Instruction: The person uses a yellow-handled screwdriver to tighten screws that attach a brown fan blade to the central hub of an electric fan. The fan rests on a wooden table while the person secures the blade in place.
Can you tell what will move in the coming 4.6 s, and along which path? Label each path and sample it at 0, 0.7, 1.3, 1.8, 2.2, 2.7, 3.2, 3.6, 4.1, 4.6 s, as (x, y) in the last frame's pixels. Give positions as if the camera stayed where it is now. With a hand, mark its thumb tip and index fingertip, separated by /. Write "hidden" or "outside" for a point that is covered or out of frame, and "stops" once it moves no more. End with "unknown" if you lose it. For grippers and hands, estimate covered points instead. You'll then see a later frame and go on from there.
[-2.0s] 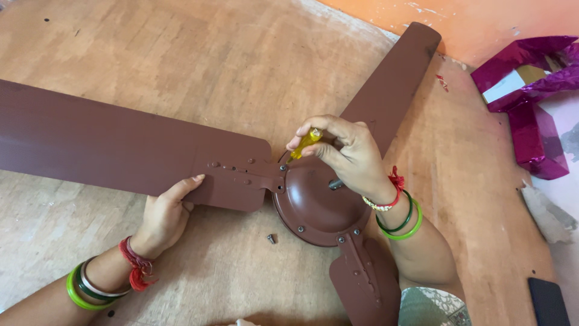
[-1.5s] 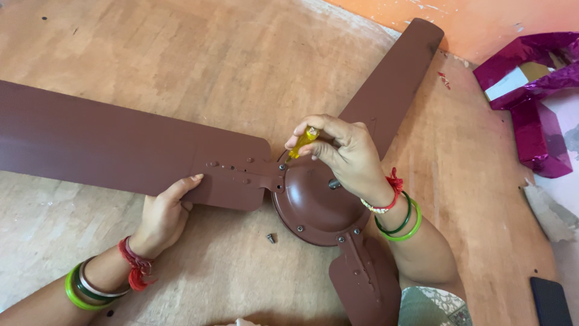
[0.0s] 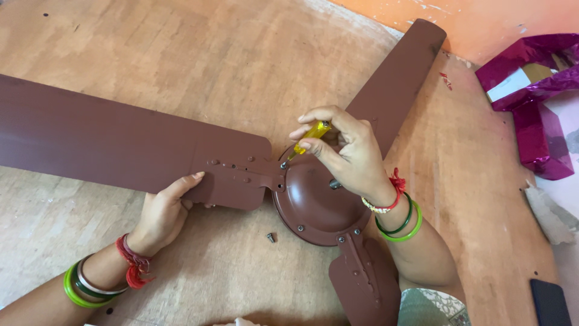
right hand: (304, 140)/(302, 121) (308, 146)/(300, 127) (310, 140)/(303, 124) (298, 151)/(301, 132) (314, 138)/(308, 124) (301, 151)/(302, 131) (317, 138)/(318, 129) (309, 147)/(319, 130) (315, 145)/(310, 122) (316, 139)/(311, 121)

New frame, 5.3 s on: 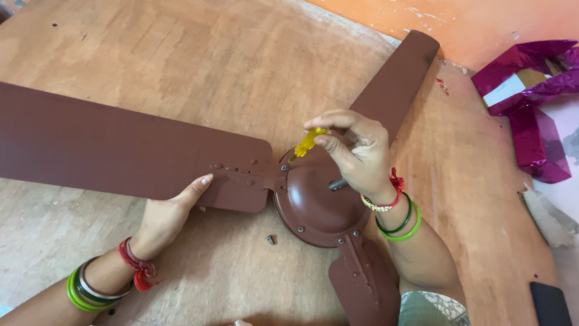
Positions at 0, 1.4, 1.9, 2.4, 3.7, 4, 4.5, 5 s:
small metal screw: (284, 168) (286, 167) (284, 168) (284, 166) (285, 166) (289, 166) (293, 163) (295, 163)
left hand: (206, 177)/(205, 172) (208, 179)/(206, 175) (208, 179)/(207, 181) (207, 177)/(208, 180) (209, 178)/(208, 184) (208, 178)/(208, 180) (211, 179)/(210, 184) (209, 177)/(208, 179)
right hand: (317, 136)/(315, 122) (321, 133)/(324, 109) (317, 138)/(319, 126) (320, 129)/(321, 116) (318, 132)/(324, 124) (318, 137)/(331, 131) (325, 134)/(329, 119) (321, 145)/(325, 127)

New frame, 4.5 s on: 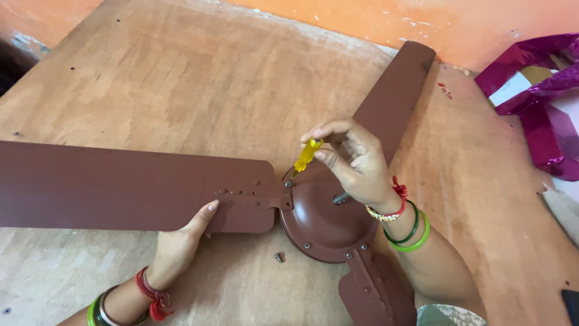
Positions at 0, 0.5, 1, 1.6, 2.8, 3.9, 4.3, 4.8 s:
right hand: (317, 153)/(318, 139) (313, 164)/(314, 147) (309, 159)/(318, 145) (316, 154)/(318, 144) (310, 158)/(322, 145) (313, 147)/(313, 138) (313, 150)/(304, 134) (316, 152)/(305, 136)

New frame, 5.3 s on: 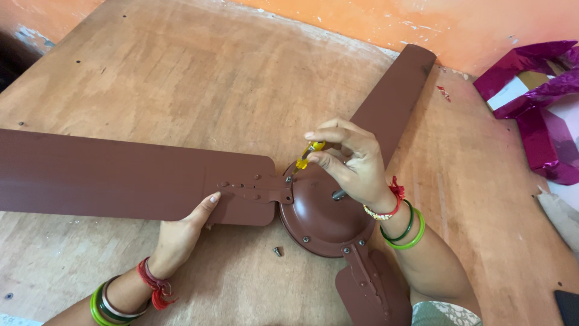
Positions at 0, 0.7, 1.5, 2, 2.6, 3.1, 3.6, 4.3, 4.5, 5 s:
left hand: (215, 194)/(214, 205) (215, 195)/(215, 203) (213, 193)/(211, 192) stops
right hand: (312, 156)/(308, 137) (315, 152)/(313, 135) (316, 154)/(313, 138) (320, 155)/(306, 139) (316, 157)/(309, 138) (312, 157)/(312, 136) (322, 148)/(306, 134) (318, 151)/(309, 137) (309, 160)/(306, 143) (314, 157)/(309, 138)

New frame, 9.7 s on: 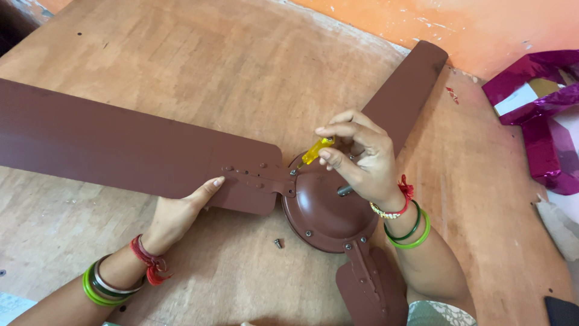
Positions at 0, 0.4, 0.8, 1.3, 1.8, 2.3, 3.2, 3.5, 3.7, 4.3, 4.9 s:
right hand: (325, 148)/(320, 133) (326, 149)/(321, 129) (320, 150)/(318, 131) (319, 155)/(318, 132) (328, 146)/(315, 131) (322, 148)/(315, 134) (319, 154)/(322, 140) (323, 151)/(322, 129) (327, 149)/(314, 128) (321, 150)/(317, 135) (314, 150)/(303, 129)

